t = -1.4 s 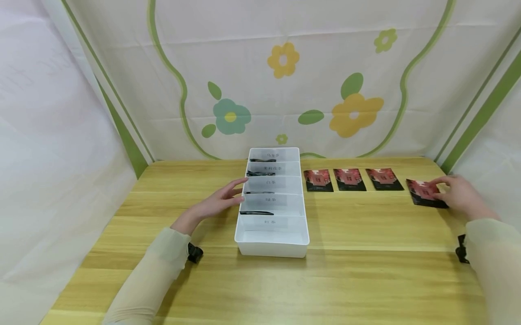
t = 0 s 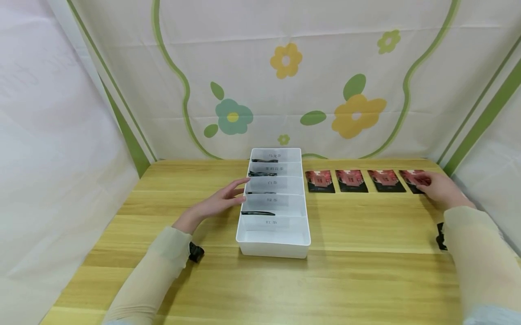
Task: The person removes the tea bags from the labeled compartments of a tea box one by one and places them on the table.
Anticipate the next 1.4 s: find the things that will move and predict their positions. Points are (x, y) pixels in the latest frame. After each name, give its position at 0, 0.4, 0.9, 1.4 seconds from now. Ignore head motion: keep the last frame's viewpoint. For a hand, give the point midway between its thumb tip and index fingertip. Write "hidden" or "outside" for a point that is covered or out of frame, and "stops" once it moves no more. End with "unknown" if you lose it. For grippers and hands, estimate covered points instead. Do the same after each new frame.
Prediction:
right hand: (419, 180) (419, 176) (390, 169) (345, 173)

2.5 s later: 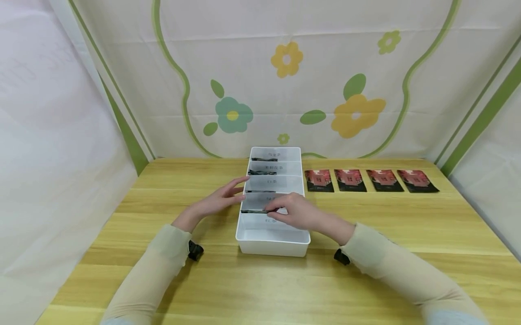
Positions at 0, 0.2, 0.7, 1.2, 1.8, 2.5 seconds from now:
green tea bag: (257, 211) (258, 211) (258, 211) (259, 209) (265, 206) (288, 188)
right hand: (266, 217) (266, 218) (268, 215) (268, 208) (273, 202) (301, 180)

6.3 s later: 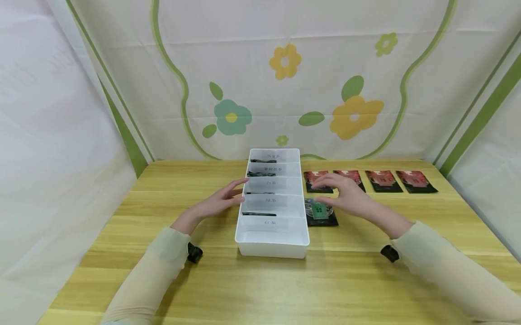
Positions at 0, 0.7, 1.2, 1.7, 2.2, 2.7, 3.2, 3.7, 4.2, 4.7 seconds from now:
green tea bag: (260, 214) (260, 214) (258, 213) (266, 210) (284, 199) (319, 192) (360, 198) (362, 209) (356, 209) (356, 211)
right hand: (314, 197) (268, 217) (266, 217) (274, 208) (294, 190) (332, 181) (373, 187) (368, 199) (360, 203) (358, 205)

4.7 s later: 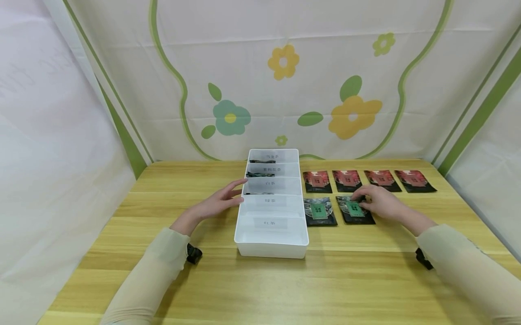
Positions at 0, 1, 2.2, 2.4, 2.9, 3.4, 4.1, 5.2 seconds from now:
white and black tea bag: (259, 193) (259, 193) (258, 193) (258, 192) (268, 184) (297, 174) (344, 183) (395, 205)
right hand: (357, 204) (335, 187) (267, 197) (268, 196) (280, 180) (315, 170) (363, 179) (412, 192)

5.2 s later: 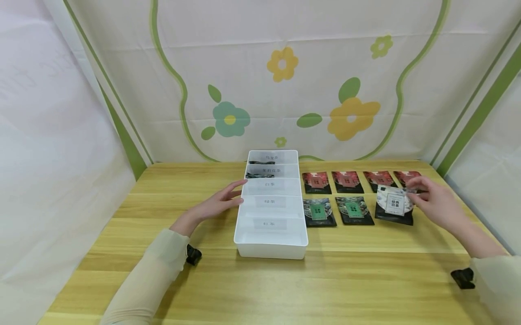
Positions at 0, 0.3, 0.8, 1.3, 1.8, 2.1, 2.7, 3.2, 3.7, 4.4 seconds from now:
right hand: (411, 192) (406, 198) (397, 203) (391, 210) (392, 210) (392, 210) (357, 185) (298, 172) (267, 173) (264, 178)

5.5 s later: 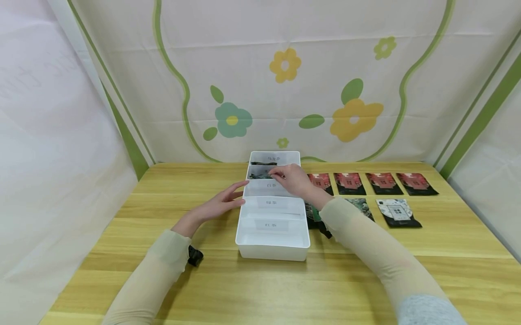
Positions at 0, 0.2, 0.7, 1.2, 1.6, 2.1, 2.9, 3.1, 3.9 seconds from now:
dark green tea bag: (260, 176) (260, 176) (258, 177) (259, 176) (260, 176) (260, 175) (262, 174) (262, 174) (269, 165)
right hand: (270, 177) (269, 179) (266, 180) (267, 179) (267, 178) (268, 178) (271, 175) (271, 175) (277, 165)

